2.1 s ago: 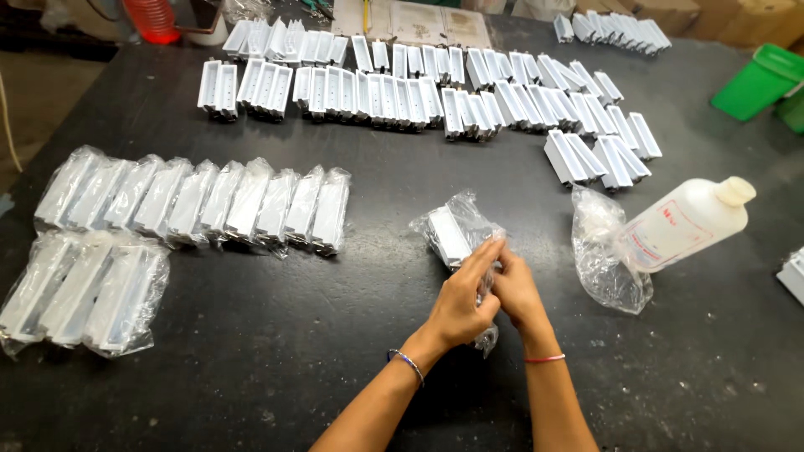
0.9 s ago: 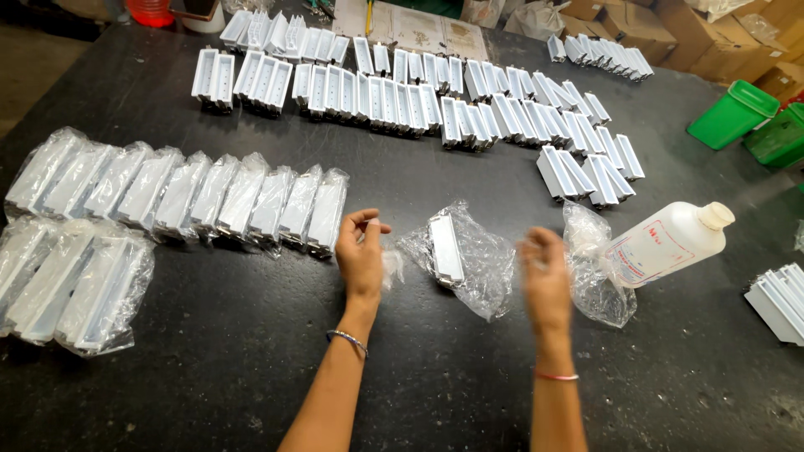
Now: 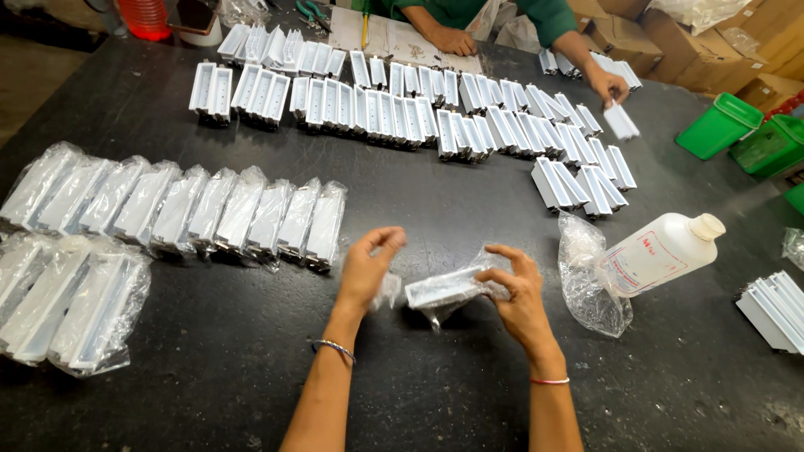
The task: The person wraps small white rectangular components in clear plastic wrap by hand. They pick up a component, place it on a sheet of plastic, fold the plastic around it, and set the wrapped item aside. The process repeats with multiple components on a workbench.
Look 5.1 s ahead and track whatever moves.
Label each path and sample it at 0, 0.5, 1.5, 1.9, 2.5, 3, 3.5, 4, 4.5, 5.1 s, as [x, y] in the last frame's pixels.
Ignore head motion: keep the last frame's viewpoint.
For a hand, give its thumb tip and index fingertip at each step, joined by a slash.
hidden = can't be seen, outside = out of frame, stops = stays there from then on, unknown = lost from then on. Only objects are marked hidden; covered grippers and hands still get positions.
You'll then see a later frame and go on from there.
white rectangular component: [446, 289] [436, 324] [447, 308] [446, 311] [455, 332] [453, 333] [452, 330] [456, 332] stops
clear plastic sheet: [462, 285] [449, 305] [457, 287] [455, 289] [470, 309] [465, 309] [462, 308] [469, 310] [469, 313] [469, 318]
clear plastic sheet: [387, 291] [401, 329] hidden hidden hidden hidden hidden hidden hidden hidden
left hand: [402, 237]/[403, 235] [454, 311]/[454, 290] [455, 278]/[460, 271] [452, 276]/[455, 257] [474, 306]/[467, 274] [462, 313]/[455, 282] [461, 319]/[455, 293] [470, 322]/[486, 268] [470, 320]/[481, 283] [474, 324]/[481, 290]
right hand: [480, 290]/[475, 281] [464, 299]/[457, 293] [483, 271]/[485, 260] [497, 274]/[480, 268] [481, 307]/[478, 278] [481, 299]/[474, 282] [485, 289]/[475, 281] [485, 288]/[479, 278] [483, 291]/[479, 281] [493, 302]/[486, 282]

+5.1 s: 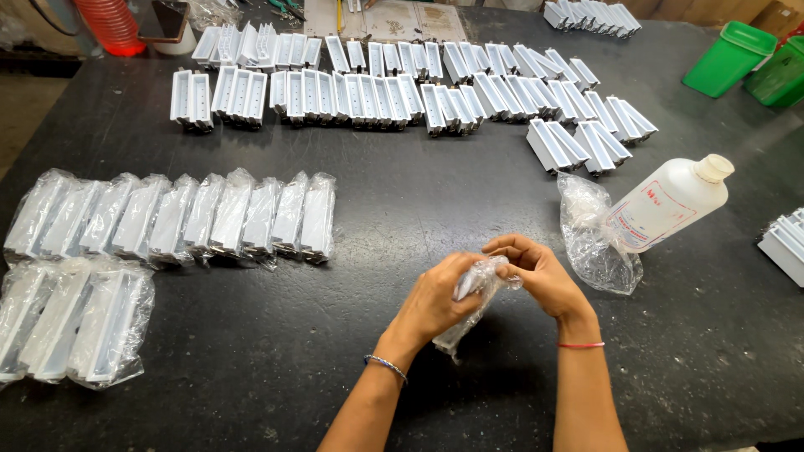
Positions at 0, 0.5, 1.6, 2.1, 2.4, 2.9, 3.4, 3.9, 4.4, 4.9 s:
white rectangular component: [467, 308] [471, 304] [458, 302] [450, 293] [449, 288] [192, 293] [184, 289] [155, 317] stops
clear plastic sheet: [476, 291] [476, 290] [461, 292] [454, 289] [449, 289] [194, 294] [184, 293] [155, 318] stops
clear plastic sheet: hidden hidden hidden [392, 312] hidden hidden hidden [231, 319] [414, 260] [422, 248]
left hand: [481, 297]/[484, 262] [480, 294]/[478, 254] [468, 281]/[453, 245] [438, 281]/[434, 253] [447, 283]/[437, 270] [200, 275]/[177, 263] [193, 283]/[165, 262] [216, 266]/[176, 261] [404, 233]/[390, 218] [396, 243]/[393, 245]
right hand: [498, 273]/[490, 254] [487, 258]/[484, 253] [478, 266]/[481, 255] [461, 251]/[466, 246] [470, 238]/[465, 229] [469, 222]/[465, 218] [464, 229]/[460, 225] [450, 237]/[446, 235] [412, 264]/[403, 250] [448, 245]/[449, 251]

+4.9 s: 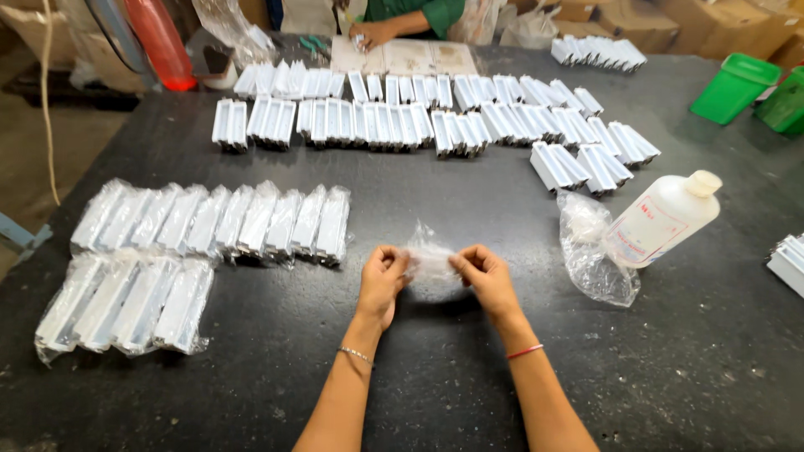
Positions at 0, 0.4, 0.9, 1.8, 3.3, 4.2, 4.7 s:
clear plastic sheet: [428, 260] [434, 266] [421, 257] [420, 266] [431, 274] [454, 289] [424, 268]
left hand: [404, 255]/[401, 256] [418, 256]/[417, 255] [394, 243]/[398, 250] [385, 242]/[390, 237] [406, 245]/[398, 258] [413, 251]/[416, 248] [415, 254]/[409, 252]
right hand: [453, 257]/[454, 263] [469, 254]/[471, 262] [448, 270]/[446, 267] [454, 285]/[452, 270] [454, 273]/[447, 279] [497, 248]/[498, 251] [453, 273]/[444, 264]

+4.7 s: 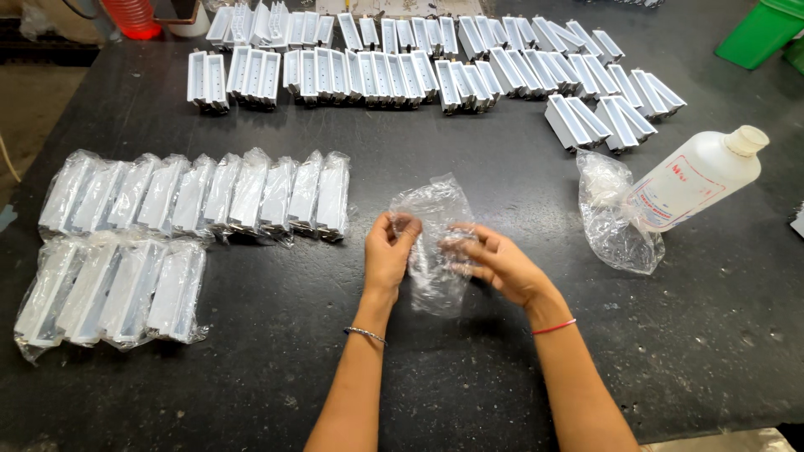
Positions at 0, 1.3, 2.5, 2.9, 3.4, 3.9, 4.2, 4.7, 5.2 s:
clear plastic sheet: [435, 241] [439, 232] [403, 237] stops
white rectangular component: [567, 123] [567, 123] [567, 123] [567, 123] [576, 122] [561, 126] [519, 170] [494, 220] [505, 229]
white rectangular component: [589, 119] [589, 119] [589, 119] [589, 119] [593, 112] [572, 115] [530, 159] [510, 208] [512, 211]
left hand: [422, 223]/[415, 221] [454, 242]/[457, 221] [434, 227]/[434, 213] [436, 228]/[438, 218] [450, 231]/[449, 224] [453, 229]/[453, 224] [453, 225]/[453, 221] [445, 222]/[444, 213] [443, 228]/[438, 211]
right hand: [464, 243]/[453, 232] [474, 229]/[481, 220] [448, 255]/[447, 228] [489, 213]/[485, 204] [579, 143]/[594, 124] [568, 139]/[577, 132] [537, 189]/[545, 180] [506, 241]/[517, 239] [536, 228]/[538, 230]

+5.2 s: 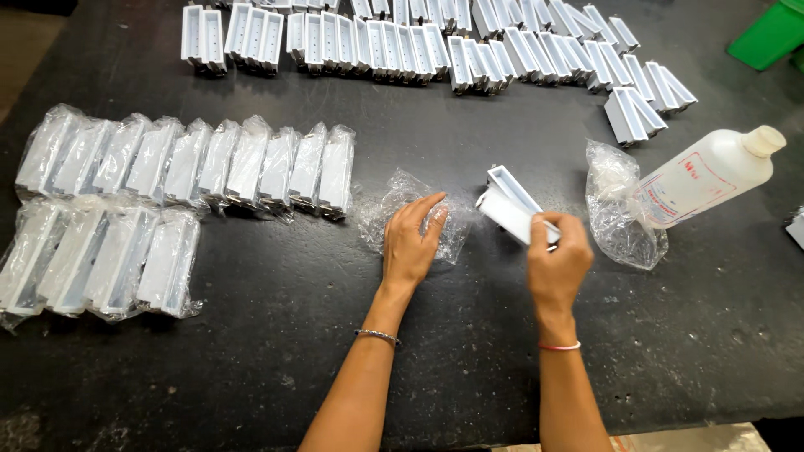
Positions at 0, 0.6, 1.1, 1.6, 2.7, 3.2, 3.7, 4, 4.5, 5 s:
clear plastic sheet: [412, 220] [429, 215] [435, 209] [457, 214] [467, 218] [458, 216] [461, 206] [458, 212] [438, 234] [411, 221]
white rectangular component: [510, 217] [470, 225] [447, 218] [459, 215] [439, 206] [441, 205] [449, 210] [447, 232] [422, 270] [438, 254]
left hand: [445, 212]/[441, 195] [479, 234]/[486, 215] [496, 237]/[505, 217] [523, 251]/[533, 229] [428, 217]/[422, 194] [436, 220]/[426, 198] [425, 209]/[418, 200] [432, 215]/[412, 188] [455, 239]/[459, 218] [421, 189]/[422, 193]
right hand: [540, 218]/[541, 220] [497, 228]/[494, 232] [494, 240]/[493, 240] [499, 232]/[486, 227] [467, 251]/[461, 237] [468, 231]/[467, 218] [470, 227]/[476, 222] [482, 232]/[477, 225] [473, 241]/[485, 209] [439, 262]/[434, 240]

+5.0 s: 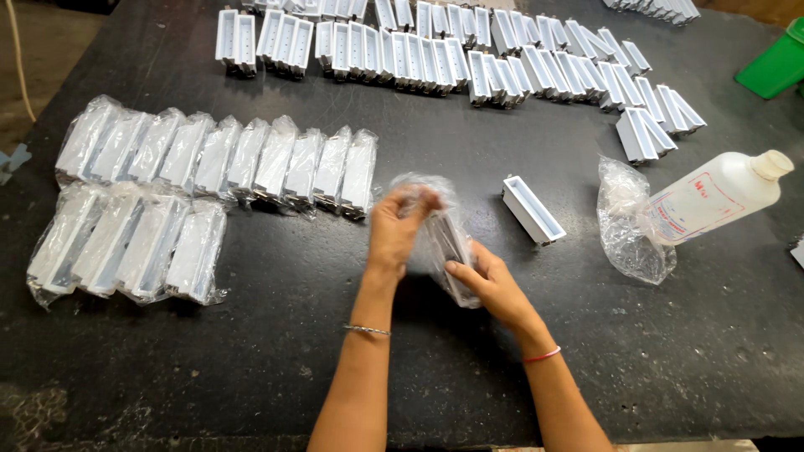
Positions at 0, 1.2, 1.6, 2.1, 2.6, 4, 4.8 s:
clear plastic sheet: [428, 223] [438, 211] [449, 197] [468, 189] [468, 203] [483, 248] [493, 254]
white rectangular component: [452, 257] [476, 249] [470, 248] [478, 244] [457, 257] [468, 260] [480, 262]
left hand: [438, 194]/[437, 198] [369, 172]/[371, 170] [461, 215]/[448, 210] [467, 215]/[464, 197] [467, 214]/[466, 207] [486, 254]/[472, 225] [502, 273]/[503, 243]
right hand: [450, 266]/[445, 245] [477, 253]/[466, 236] [477, 244]/[472, 224] [490, 236]/[479, 212] [475, 249]/[460, 230] [496, 249]/[491, 226] [501, 245]/[493, 236]

